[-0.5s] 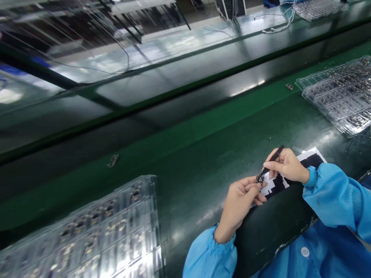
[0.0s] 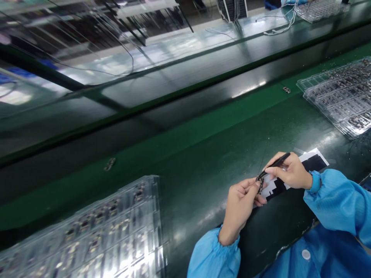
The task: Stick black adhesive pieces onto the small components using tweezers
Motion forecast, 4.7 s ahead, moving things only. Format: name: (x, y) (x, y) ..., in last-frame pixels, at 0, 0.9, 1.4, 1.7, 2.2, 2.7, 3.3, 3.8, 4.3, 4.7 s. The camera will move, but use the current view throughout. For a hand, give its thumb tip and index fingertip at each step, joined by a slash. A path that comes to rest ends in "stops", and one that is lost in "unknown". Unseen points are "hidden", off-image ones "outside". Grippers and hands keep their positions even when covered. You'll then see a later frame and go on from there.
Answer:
black tweezers: (276, 163) (281, 153) (278, 155) (275, 169) (273, 172) (273, 172) (274, 173) (273, 173) (275, 173) (278, 165)
small metal component: (260, 184) (208, 144) (97, 163) stops
left hand: (262, 181)/(266, 182) (213, 144)/(212, 145) (232, 182)/(230, 177) (269, 215)/(270, 200) (269, 211)/(268, 197) (269, 211)/(269, 197) (269, 211)/(269, 197) (269, 211)/(270, 196) (269, 212)/(270, 197) (267, 216)/(269, 199)
right hand: (265, 170)/(268, 169) (269, 156)/(270, 157) (267, 164)/(270, 159) (266, 181)/(271, 176) (268, 182)/(270, 179) (267, 183)/(270, 179) (268, 182)/(270, 179) (267, 184)/(269, 179) (266, 186)/(271, 180) (269, 174)/(273, 171)

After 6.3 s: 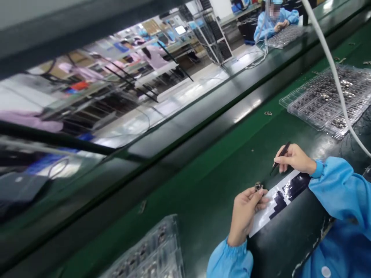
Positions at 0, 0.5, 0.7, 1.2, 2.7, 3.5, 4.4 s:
black tweezers: (281, 158) (273, 168) (274, 166) (276, 165) (273, 167) (275, 167) (274, 163)
small metal component: (259, 187) (251, 191) (242, 190) (249, 188) (262, 183) (257, 186) (191, 177)
left hand: (266, 190)/(264, 190) (265, 190)/(261, 183) (257, 189)/(253, 182) (245, 182)/(252, 183) (268, 187)/(269, 184) (265, 186)/(268, 188) (226, 187)/(221, 184)
right hand: (271, 161)/(276, 162) (266, 170)/(272, 170) (267, 168)/(272, 168) (267, 170)/(272, 170) (263, 172)/(269, 172) (265, 175)/(268, 174) (265, 170)/(267, 170)

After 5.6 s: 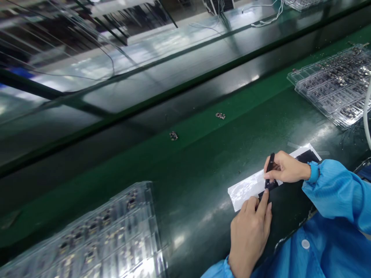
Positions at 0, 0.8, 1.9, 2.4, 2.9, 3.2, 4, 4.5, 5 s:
black tweezers: (270, 168) (271, 167) (271, 144) (275, 144) (278, 144) (273, 150) (276, 146) (274, 149) (273, 150)
small metal component: (220, 116) (220, 116) hidden hidden hidden (258, 169) (245, 171) (259, 166) (260, 166)
right hand: (261, 181)/(266, 175) (261, 181)/(266, 175) (258, 155)/(264, 153) unknown

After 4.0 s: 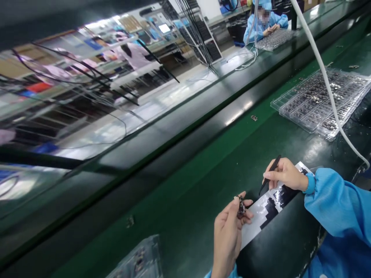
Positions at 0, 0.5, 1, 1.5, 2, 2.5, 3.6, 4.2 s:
black tweezers: (270, 172) (270, 175) (269, 176) (268, 178) (270, 179) (270, 172) (262, 203) (263, 203)
small metal component: (241, 207) (256, 198) (256, 198) (256, 199) (253, 201) (194, 183) (156, 202) (156, 202)
left hand: (242, 197)/(247, 195) (264, 200)/(264, 196) (265, 199)/(267, 196) (263, 197)/(266, 198) (261, 196)/(265, 197) (204, 180)/(206, 180) (272, 243)/(268, 226) (272, 244)/(268, 227)
right hand: (261, 177)/(266, 178) (259, 180)/(265, 180) (257, 182)/(264, 181) (257, 185)/(263, 183) (259, 185)/(262, 186) (261, 177)/(263, 178) (254, 219)/(261, 208) (255, 220)/(261, 210)

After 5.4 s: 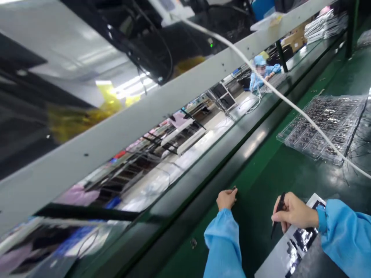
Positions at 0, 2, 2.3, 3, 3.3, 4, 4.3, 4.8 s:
black tweezers: (278, 212) (274, 197) (281, 200) (283, 211) (283, 211) (285, 213) (285, 213) (286, 203)
small metal component: (234, 188) hidden hidden (274, 234) (275, 234) (273, 240) (273, 240) (219, 225)
right hand: (270, 221)/(275, 218) (264, 216)/(270, 213) (271, 211)/(278, 211) (273, 219)/(281, 214) (274, 219)/(281, 215) (276, 222)/(279, 221) (276, 223)/(279, 223) (277, 213)/(280, 212)

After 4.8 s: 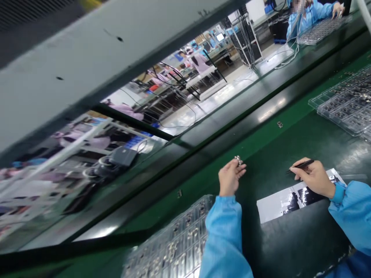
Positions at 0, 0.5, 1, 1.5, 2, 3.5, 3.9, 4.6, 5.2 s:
black tweezers: (302, 164) (296, 177) (286, 190) (287, 191) (287, 191) (286, 155) (289, 154) (294, 154) (295, 166)
small metal component: (238, 161) (229, 163) stops
small metal component: (280, 124) (280, 124) (280, 124) (280, 124) (280, 124) hidden hidden hidden (282, 185)
left hand: (242, 160)/(241, 162) (283, 219)/(285, 212) (292, 227)/(289, 213) stops
right hand: (292, 169)/(293, 170) (287, 184)/(290, 179) (280, 199)/(284, 194) (282, 199)/(284, 197) (282, 199)/(284, 197) (277, 163)/(280, 165) unknown

